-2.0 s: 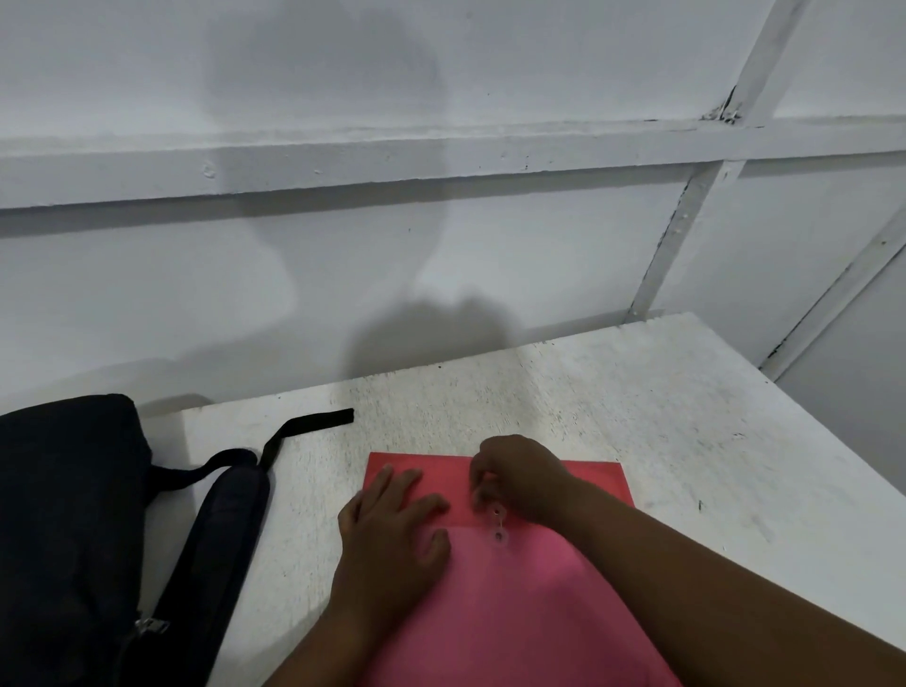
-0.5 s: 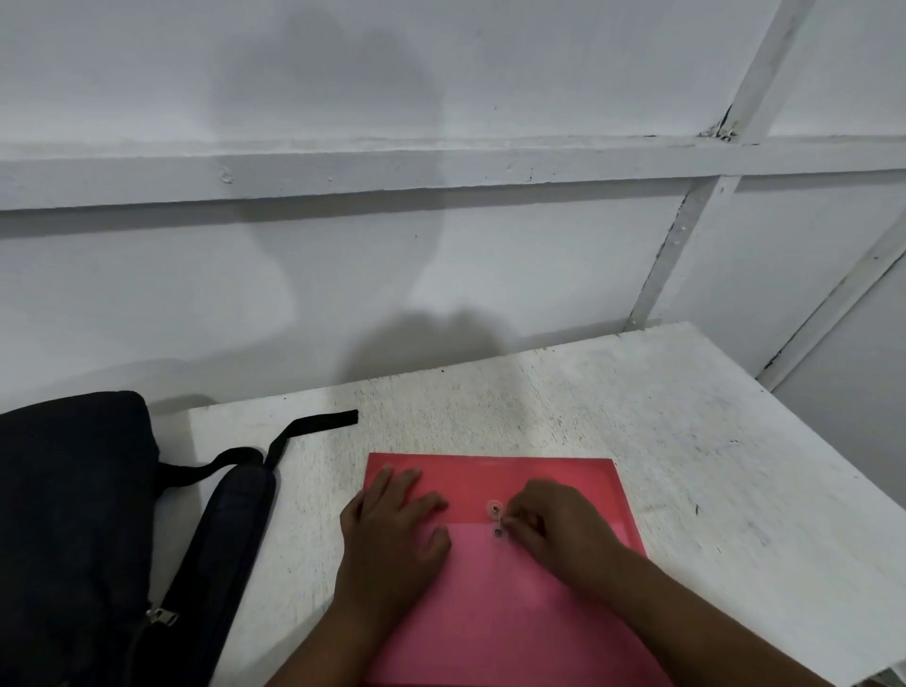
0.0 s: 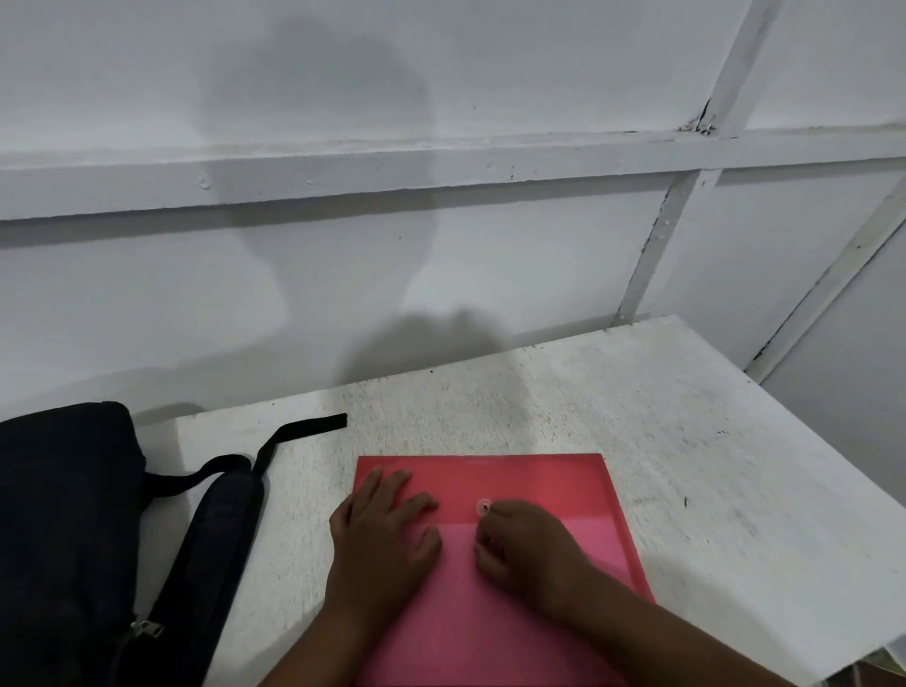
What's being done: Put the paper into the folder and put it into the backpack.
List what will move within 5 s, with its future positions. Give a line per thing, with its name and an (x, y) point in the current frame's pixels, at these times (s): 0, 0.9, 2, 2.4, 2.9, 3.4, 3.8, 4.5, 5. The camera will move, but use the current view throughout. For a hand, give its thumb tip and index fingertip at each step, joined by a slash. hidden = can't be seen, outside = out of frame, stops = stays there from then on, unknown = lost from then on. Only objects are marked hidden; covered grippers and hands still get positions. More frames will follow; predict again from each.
pink-red plastic envelope folder: (488, 588) (488, 576) (489, 622) outside outside outside outside (491, 463) (492, 452)
black backpack: (68, 559) (68, 559) (68, 559) (68, 559) (68, 559) outside outside (31, 636) (21, 632)
left hand: (432, 538)/(434, 508) (431, 539)/(432, 512) (366, 670)/(353, 604) outside unknown
right hand: (483, 550)/(493, 557) (505, 526)/(500, 533) (550, 567)/(566, 493) (548, 588)/(514, 545) outside/(293, 675) outside outside (581, 498)/(585, 463) (582, 483)/(584, 452)

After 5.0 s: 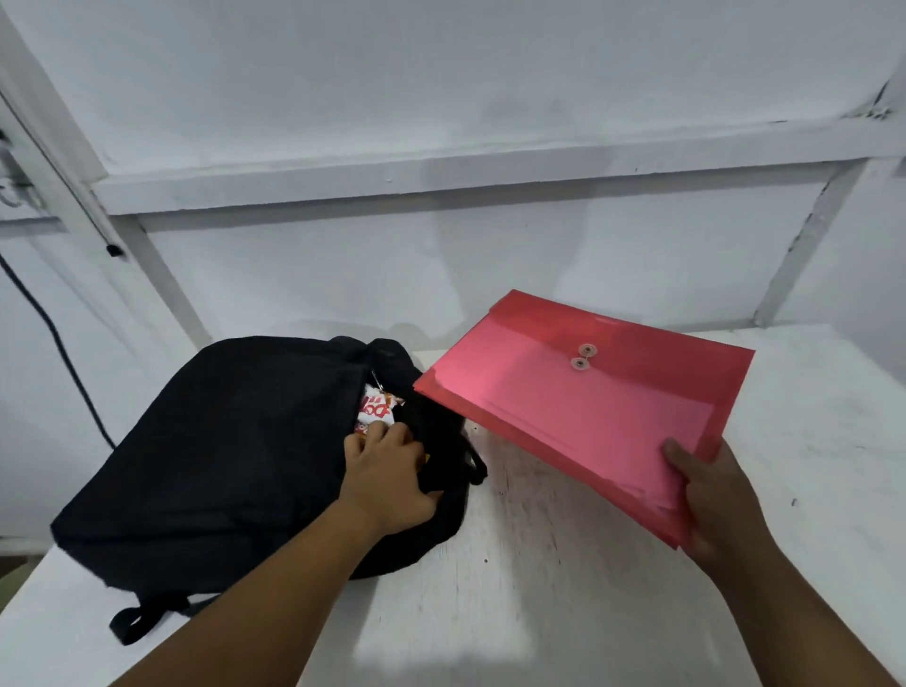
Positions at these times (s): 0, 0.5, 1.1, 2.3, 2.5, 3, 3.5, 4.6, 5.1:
pink-red plastic envelope folder: (583, 404) (564, 407) (571, 353) (574, 340) (552, 368) (533, 411) (547, 411) (541, 420) (541, 420)
black backpack: (255, 460) (249, 462) (260, 464) (295, 463) (294, 470) (264, 470) (267, 470) (261, 451) (267, 447)
left hand: (449, 481)/(421, 471) (445, 458)/(443, 465) (437, 453)/(430, 464) (271, 353)/(266, 372) (284, 381)/(300, 361) (302, 456)/(267, 409) (336, 421)/(287, 349) (333, 422)/(333, 434) (317, 413)/(326, 421)
right hand: (665, 440)/(673, 418) (663, 458)/(677, 436) (640, 384)/(642, 365) (633, 365)/(633, 343) (611, 371)/(605, 348) (592, 389)/(581, 366) (595, 389)/(583, 368) (395, 415)/(399, 380) (343, 431)/(312, 418)

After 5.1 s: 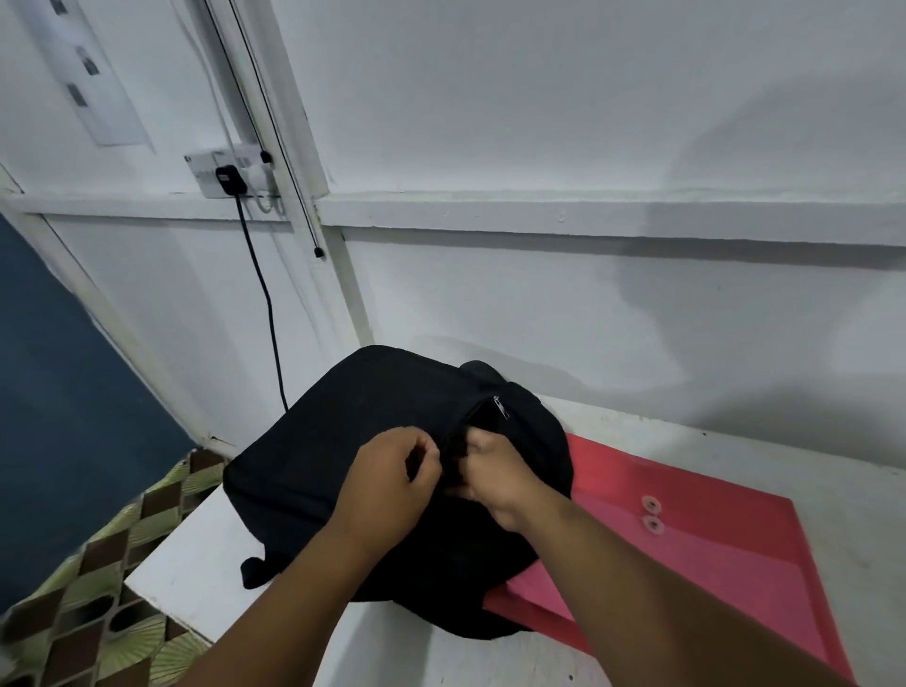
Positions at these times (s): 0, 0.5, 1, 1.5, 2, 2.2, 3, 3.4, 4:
pink-red plastic envelope folder: (672, 567) (672, 567) (672, 567) (655, 576) (624, 572) (645, 570) (703, 545) (638, 504) (615, 469)
black backpack: (382, 467) (391, 469) (369, 482) (371, 474) (359, 467) (362, 476) (372, 470) (375, 471) (387, 462)
left hand: (432, 450)/(439, 461) (480, 486)/(477, 472) (428, 478)/(465, 423) (452, 501)/(443, 459) (394, 455)/(418, 423) (397, 469)/(420, 431) (458, 512)/(445, 491) (450, 484)/(462, 459) (423, 484)/(421, 490)
right hand: (453, 470)/(429, 448) (544, 492)/(551, 477) (543, 419)/(538, 397) (736, 593)/(820, 563) (734, 593)/(751, 557) (765, 545)/(776, 496) (770, 483)/(750, 428) (698, 434)/(677, 407) (695, 424)/(684, 381)

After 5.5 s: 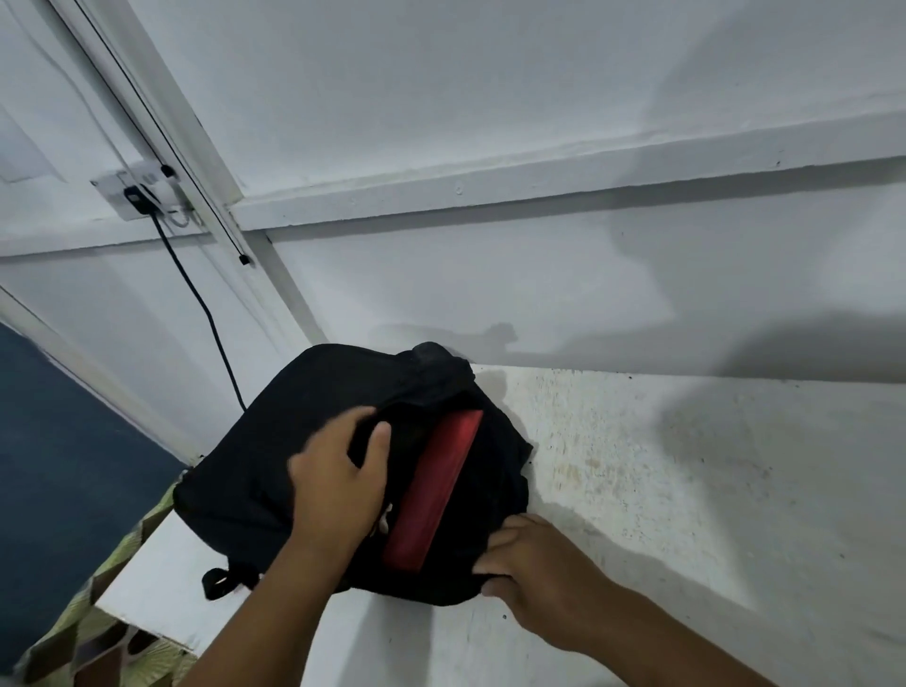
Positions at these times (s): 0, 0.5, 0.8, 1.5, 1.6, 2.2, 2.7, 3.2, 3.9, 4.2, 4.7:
black backpack: (347, 467) (344, 469) (341, 474) (364, 459) (360, 463) (347, 476) (363, 478) (359, 466) (368, 462) (375, 459) (352, 447)
left hand: (384, 427)/(374, 409) (407, 453)/(413, 436) (374, 398)/(386, 391) (439, 378)/(440, 382) (442, 373)/(442, 376) (452, 384)/(450, 379) (438, 350)/(436, 359) (444, 376)/(440, 378) (446, 367)/(443, 379) (440, 359)/(432, 377) (526, 487)/(539, 491)
right hand: (478, 575)/(466, 578) (495, 445)/(480, 433) (441, 393)/(448, 399) (463, 394)/(456, 391) (462, 415)/(450, 411) (447, 539)/(412, 533) (427, 503)/(418, 500) (470, 370)/(459, 366) (485, 383)/(480, 388) (557, 443)/(544, 448) (554, 511)/(540, 517)

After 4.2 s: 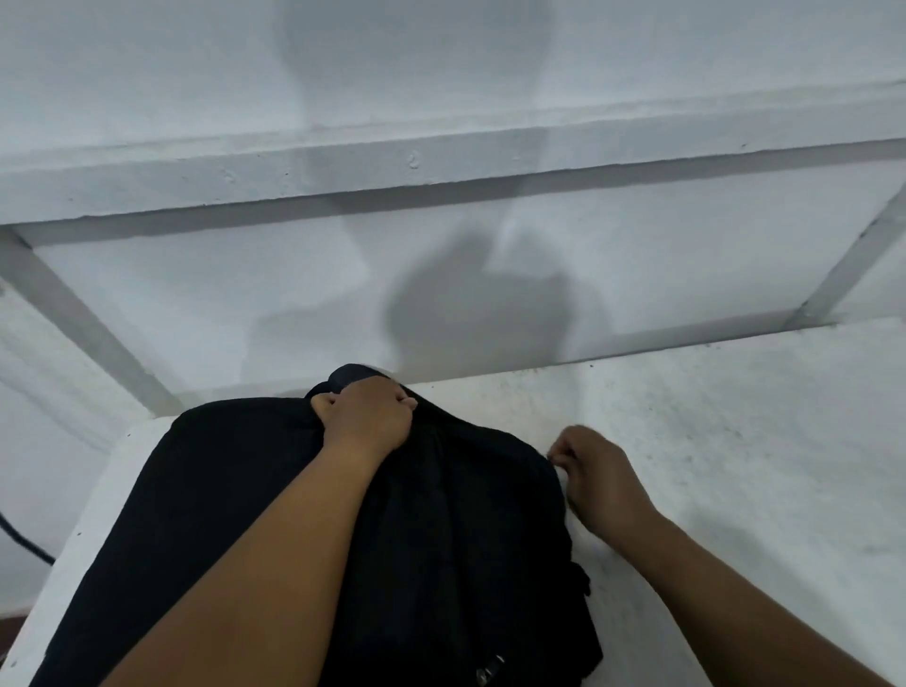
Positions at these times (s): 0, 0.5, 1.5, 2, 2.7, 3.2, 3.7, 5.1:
black backpack: (347, 559) (318, 562) (358, 654) (372, 660) (368, 614) (384, 607) (360, 608) (710, 291)
left hand: (396, 392)/(394, 418) (585, 534)/(592, 531) (609, 663)/(616, 650) (575, 662)/(584, 669) outside (300, 675)/outside (214, 503)/(193, 479) (646, 319)/(568, 259)
right hand: (567, 461)/(562, 473) (621, 550)/(608, 563) (617, 635)/(617, 663) (630, 598)/(594, 666) (590, 573)/(594, 603) (555, 548)/(551, 547) (453, 605)/(519, 573) (789, 356)/(838, 243)

